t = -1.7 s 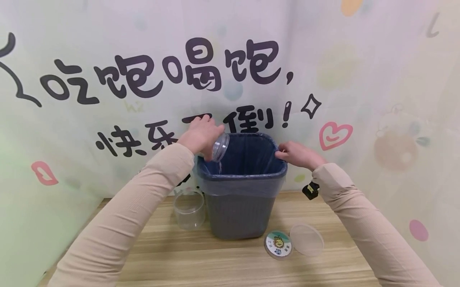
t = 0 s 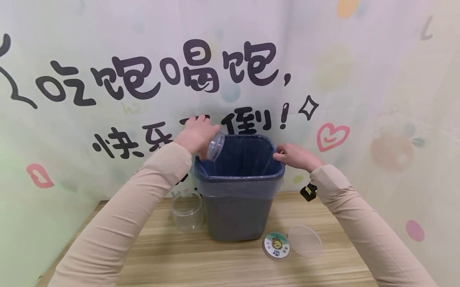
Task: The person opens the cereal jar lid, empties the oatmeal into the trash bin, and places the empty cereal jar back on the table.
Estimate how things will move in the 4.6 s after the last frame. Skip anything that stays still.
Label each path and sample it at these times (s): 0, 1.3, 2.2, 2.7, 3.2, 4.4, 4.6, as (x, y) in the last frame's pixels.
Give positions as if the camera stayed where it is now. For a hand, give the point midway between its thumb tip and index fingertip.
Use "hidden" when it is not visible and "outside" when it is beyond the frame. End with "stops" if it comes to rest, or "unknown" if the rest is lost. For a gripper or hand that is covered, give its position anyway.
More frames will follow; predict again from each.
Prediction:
left hand: (209, 145) (209, 144) (211, 144) (212, 144) (213, 144) (218, 142) (221, 138)

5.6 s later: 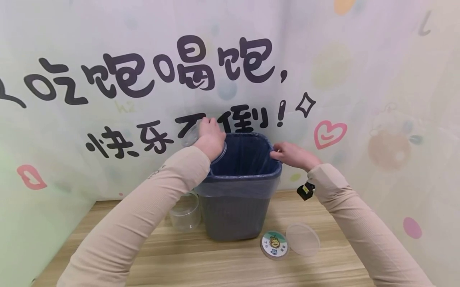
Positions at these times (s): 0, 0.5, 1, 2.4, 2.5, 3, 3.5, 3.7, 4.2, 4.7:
clear plastic jar: (205, 141) (203, 143) (202, 145) (214, 136) (216, 131) (219, 134) (209, 138) (209, 137) (198, 133) (191, 140)
left hand: (221, 138) (223, 143) (225, 145) (226, 135) (219, 127) (221, 130) (216, 130) (213, 129) (201, 134) (193, 139)

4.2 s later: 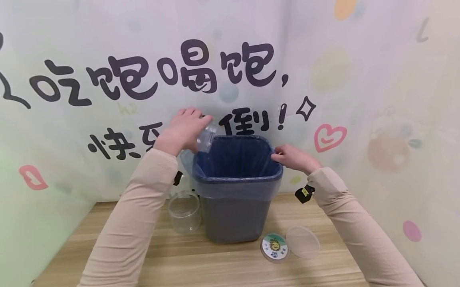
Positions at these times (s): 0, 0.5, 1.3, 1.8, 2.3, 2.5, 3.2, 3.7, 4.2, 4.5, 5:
clear plastic jar: (201, 135) (194, 141) (170, 168) (177, 198) (186, 231) (189, 237) (191, 244) stops
left hand: (203, 136) (195, 141) (170, 170) (178, 200) (185, 229) (188, 234) (190, 240) (183, 238) (180, 235) (178, 233) unknown

